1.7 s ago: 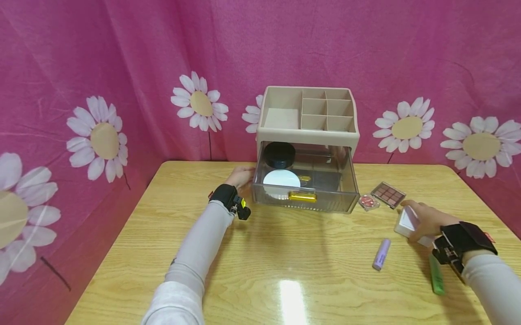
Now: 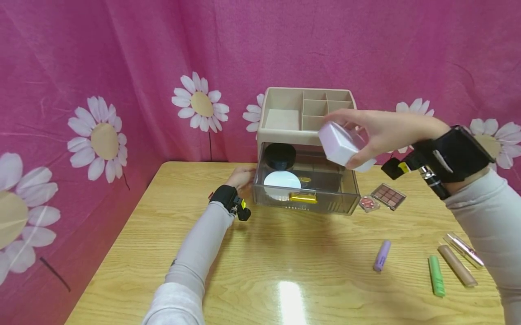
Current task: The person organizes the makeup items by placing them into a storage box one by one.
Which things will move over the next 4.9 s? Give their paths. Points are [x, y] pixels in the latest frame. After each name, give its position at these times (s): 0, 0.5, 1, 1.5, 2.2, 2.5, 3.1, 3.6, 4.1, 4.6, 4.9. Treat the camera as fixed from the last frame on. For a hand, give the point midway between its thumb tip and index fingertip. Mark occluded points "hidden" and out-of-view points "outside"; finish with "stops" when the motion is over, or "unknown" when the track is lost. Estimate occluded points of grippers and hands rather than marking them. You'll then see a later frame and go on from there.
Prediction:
white square box: [344, 146] [324, 161] [324, 166] [323, 170] [321, 172] [320, 173] [320, 173] [323, 170] stops
right hand: [334, 146] [314, 161] [314, 167] [314, 172] [312, 172] [313, 171] [315, 174] [306, 165] [300, 173] [301, 203] [301, 202]

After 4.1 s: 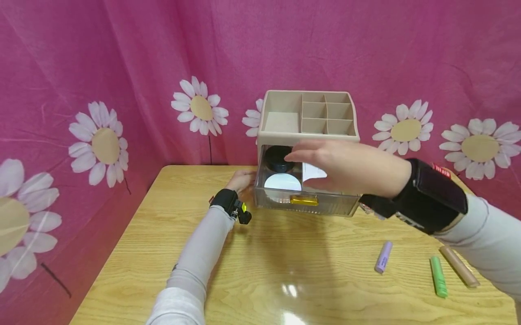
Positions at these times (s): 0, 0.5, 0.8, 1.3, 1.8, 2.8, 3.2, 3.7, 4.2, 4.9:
clear drawer with gold handle: [306, 184] [306, 184] [306, 184] [307, 184] [309, 178] [308, 165] [307, 162] [308, 159] stops
right hand: [298, 176] [300, 206] [300, 205] [300, 203] [304, 197] [306, 169] [305, 164] [304, 161] [304, 158] [307, 157]

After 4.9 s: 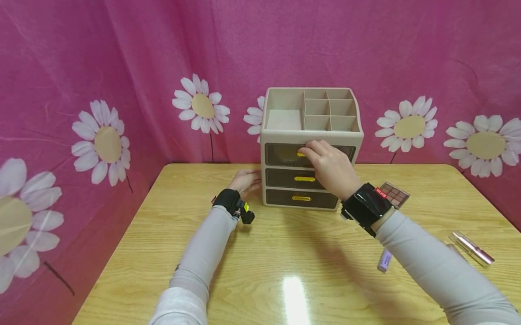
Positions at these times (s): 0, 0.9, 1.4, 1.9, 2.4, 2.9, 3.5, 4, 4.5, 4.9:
clear drawer with gold handle: [305, 180] [305, 180] [305, 180] [305, 179] [307, 187] [308, 195] [307, 201] stops
right hand: [309, 155] [300, 173] [302, 179] [302, 178] [302, 187] [303, 203] [302, 218] [301, 221] [302, 232] [345, 181]

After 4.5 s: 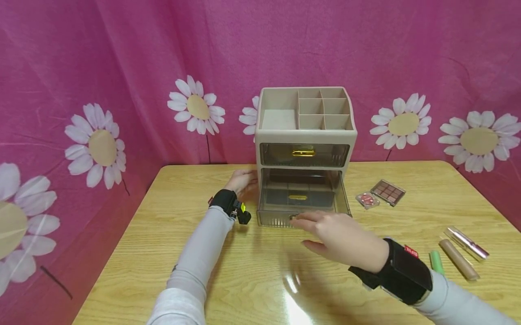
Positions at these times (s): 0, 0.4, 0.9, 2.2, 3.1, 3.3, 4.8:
small red blush in clear case: [367, 200] [367, 200] [367, 200] [363, 197] [366, 189] [366, 185] [279, 186]
right hand: [298, 231] [338, 179] [373, 160] [359, 194] [360, 190] [360, 185] [279, 189]

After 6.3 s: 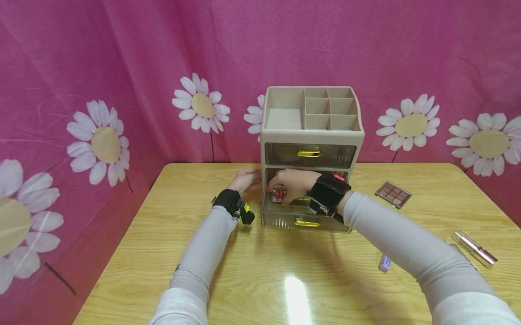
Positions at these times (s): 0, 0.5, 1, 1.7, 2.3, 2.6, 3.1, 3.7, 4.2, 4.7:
brown eyeshadow palette: [393, 194] [393, 194] [393, 194] [393, 194] [393, 194] [390, 193] [389, 192] [388, 192] [396, 177] [402, 161]
right hand: [280, 196] [279, 194] [293, 185] [380, 139] [381, 184] [380, 190] [381, 191] [381, 191] [389, 174] [392, 161]

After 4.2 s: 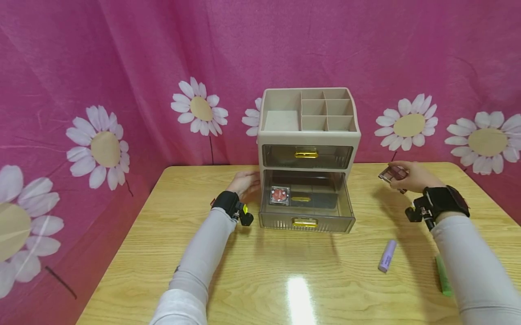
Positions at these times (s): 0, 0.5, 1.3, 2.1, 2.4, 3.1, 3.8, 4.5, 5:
brown eyeshadow palette: [393, 177] [397, 160] [342, 171] [311, 194] [311, 197] [310, 200] [309, 200] stops
right hand: [387, 174] [389, 161] [337, 172] [308, 195] [308, 197] [308, 199] [307, 201] [295, 190] [298, 208]

